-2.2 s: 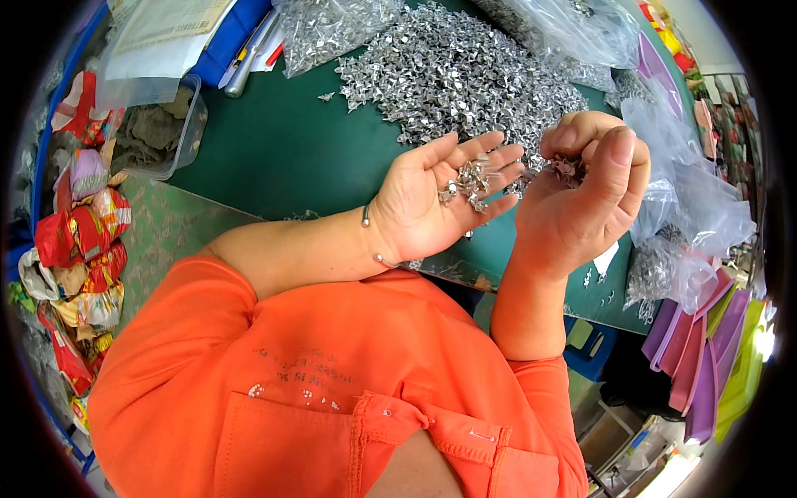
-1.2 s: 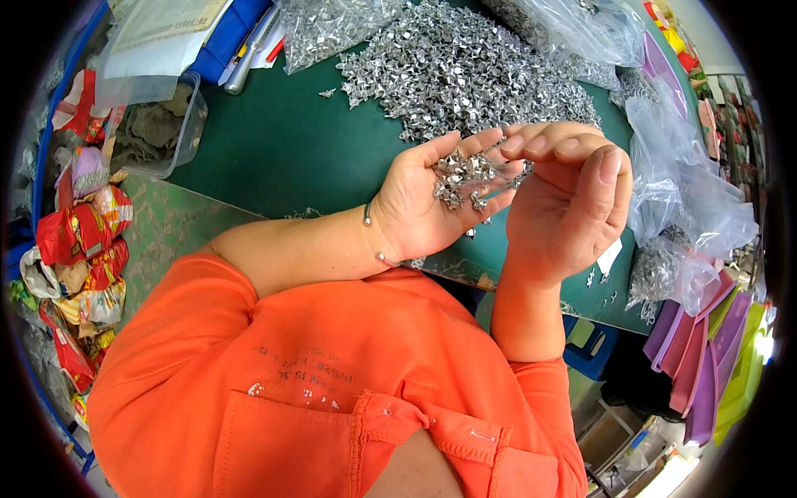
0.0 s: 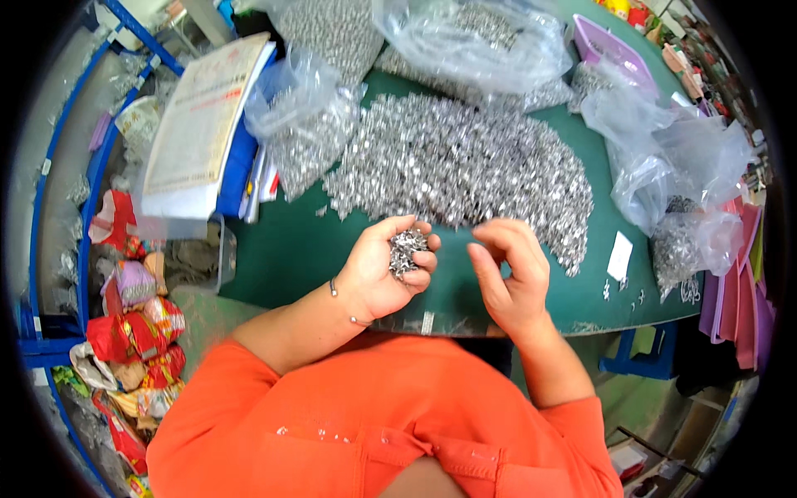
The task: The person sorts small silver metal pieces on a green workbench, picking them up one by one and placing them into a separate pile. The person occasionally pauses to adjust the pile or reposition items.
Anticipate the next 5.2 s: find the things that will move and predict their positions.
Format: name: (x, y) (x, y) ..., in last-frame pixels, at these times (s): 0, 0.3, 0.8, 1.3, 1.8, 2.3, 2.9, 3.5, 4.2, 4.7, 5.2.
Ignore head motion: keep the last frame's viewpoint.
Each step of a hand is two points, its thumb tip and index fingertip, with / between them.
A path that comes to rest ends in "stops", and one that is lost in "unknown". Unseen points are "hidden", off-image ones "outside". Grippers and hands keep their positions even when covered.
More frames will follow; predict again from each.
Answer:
handful of silver metal pieces: (406, 251) (470, 18) hidden hidden hidden hidden hidden hidden hidden hidden hidden
small silver metal piece: hidden hidden hidden (424, 274) (424, 284) (422, 288) (418, 294) (430, 314) (430, 314) (430, 314) hidden
left hand: (406, 212)/(422, 222) outside/(471, 1) (322, 186)/(327, 171) (389, 261)/(403, 235) (420, 285)/(423, 273) (424, 292)/(427, 282) (414, 295)/(415, 284) (425, 321)/(420, 308) (432, 277)/(435, 267) (427, 289)/(431, 279) (430, 302)/(434, 286)
right hand: (470, 246)/(477, 233) (470, 255)/(475, 250) (428, 274)/(419, 265) (481, 268)/(464, 251) (440, 283)/(441, 271) (444, 290)/(448, 277) (449, 294)/(451, 279) (449, 293)/(451, 286) (468, 261)/(465, 254) (473, 274)/(474, 266) (471, 285)/(469, 283)

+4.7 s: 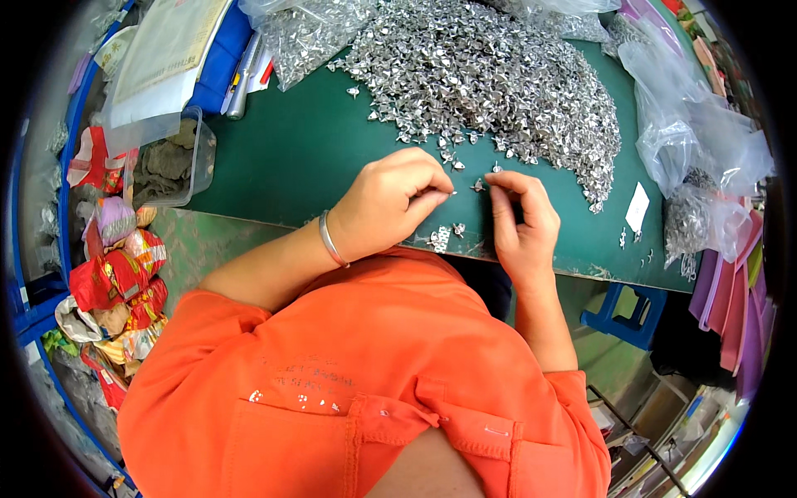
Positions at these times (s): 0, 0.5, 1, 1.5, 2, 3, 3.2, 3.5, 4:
left hand: (441, 200)/(446, 189) (442, 216)/(449, 197) (446, 189)/(455, 181) (445, 189)/(449, 179) (444, 234)/(444, 201) (443, 240)/(441, 202) (443, 239)/(441, 200) (429, 178)/(431, 175) (407, 133)/(422, 152)
right hand: (492, 190)/(496, 180) (491, 202)/(491, 198) (510, 193)/(512, 189) (483, 195)/(488, 189) (464, 180)/(460, 171) (481, 179)/(456, 151) (497, 162)/(490, 146) (461, 183)/(461, 172) (520, 160)/(517, 142)

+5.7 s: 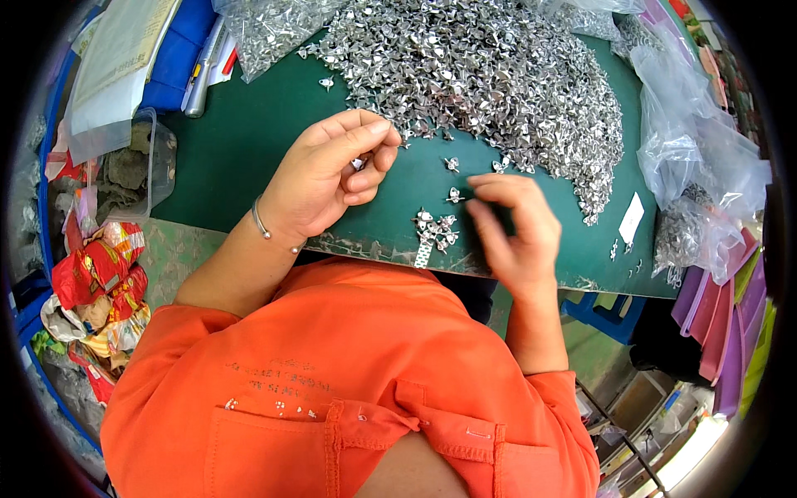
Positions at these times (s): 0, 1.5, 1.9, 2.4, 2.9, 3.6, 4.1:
small silver metal piece: hidden (357, 161) (357, 164) (354, 166) (333, 149) stops
right hand: (483, 198)/(486, 192) (519, 184)/(521, 177) (499, 213)/(500, 211) (481, 232)/(481, 227) (519, 179)/(498, 154) (522, 218)/(525, 216) (491, 216)/(507, 208)

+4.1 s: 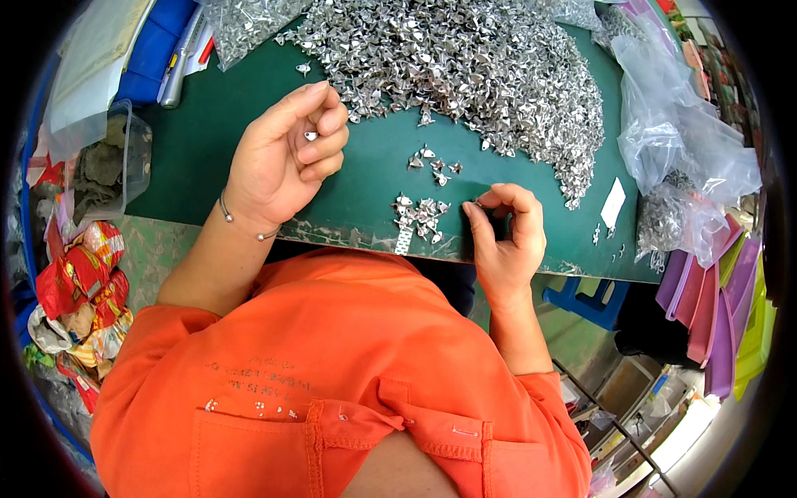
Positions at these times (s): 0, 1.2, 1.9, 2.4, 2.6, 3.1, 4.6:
small silver metal piece: (310, 136) (349, 180) (345, 171) (344, 171) (344, 170) (344, 165) (329, 145)
small silver metal piece: (477, 203) (453, 178) (325, 180) (323, 181) (325, 180) (324, 177) (309, 159)
left hand: (309, 85)/(328, 102) (364, 120)/(408, 160) (364, 130)/(392, 164) (361, 131)/(389, 160) (362, 132)/(390, 160) (360, 127)/(388, 156) (328, 99)/(373, 119)
right hand: (471, 202)/(487, 193) (452, 193)/(463, 187) (474, 178)/(479, 172) (447, 173)/(446, 168) (477, 185)/(475, 181) (461, 180)/(463, 171) (427, 169)/(431, 162)

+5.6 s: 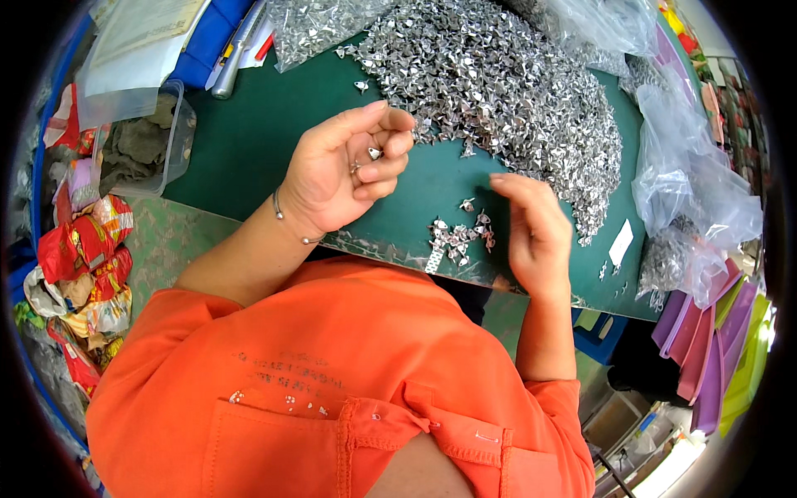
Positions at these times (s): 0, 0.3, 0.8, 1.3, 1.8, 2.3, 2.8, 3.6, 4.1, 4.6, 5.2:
small silver metal piece: (374, 153) (355, 135) hidden hidden hidden hidden hidden hidden hidden hidden hidden
small silver metal piece: (354, 167) (343, 156) (336, 148) (337, 147) (336, 147) (339, 147) (338, 148) (338, 148) (339, 148) (336, 149) hidden
left hand: (368, 100)/(411, 120) (325, 83)/(371, 93) (323, 86)/(362, 95) (326, 86)/(363, 97) stops
right hand: (505, 211)/(494, 194) (481, 217)/(456, 186) (524, 196)/(507, 166) (477, 194)/(480, 182) (483, 212)/(488, 205) (470, 200)/(475, 195) (489, 204)/(492, 193) (494, 205)/(498, 201) (465, 210)/(467, 202) (496, 193)/(499, 184) (519, 218)/(519, 208)

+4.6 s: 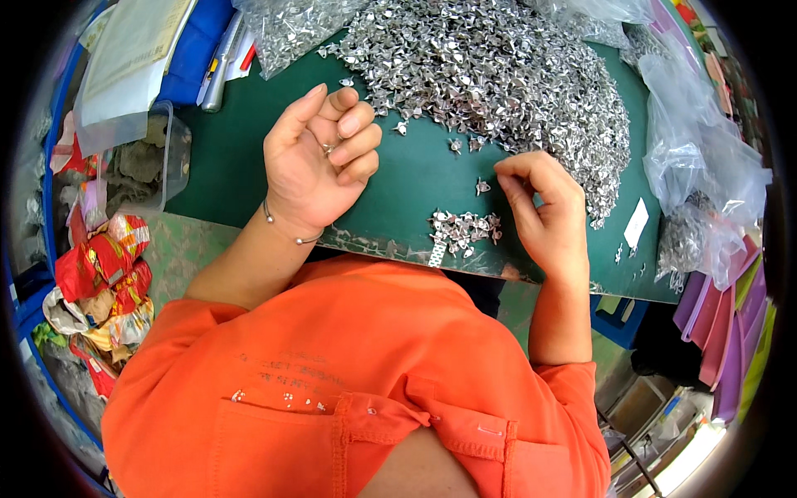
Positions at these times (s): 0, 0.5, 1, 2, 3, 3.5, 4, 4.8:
left hand: (315, 88)/(348, 94) (422, 173)/(429, 171) (448, 213)/(446, 206) (422, 153)/(433, 161) (434, 158)/(445, 165) stops
right hand: (499, 179)/(501, 170) (526, 204)/(524, 193) (475, 181)/(461, 159) (519, 188)/(522, 182) (520, 180)/(525, 175) (479, 163)/(487, 157) (503, 184)/(507, 176) (564, 220)/(561, 202)

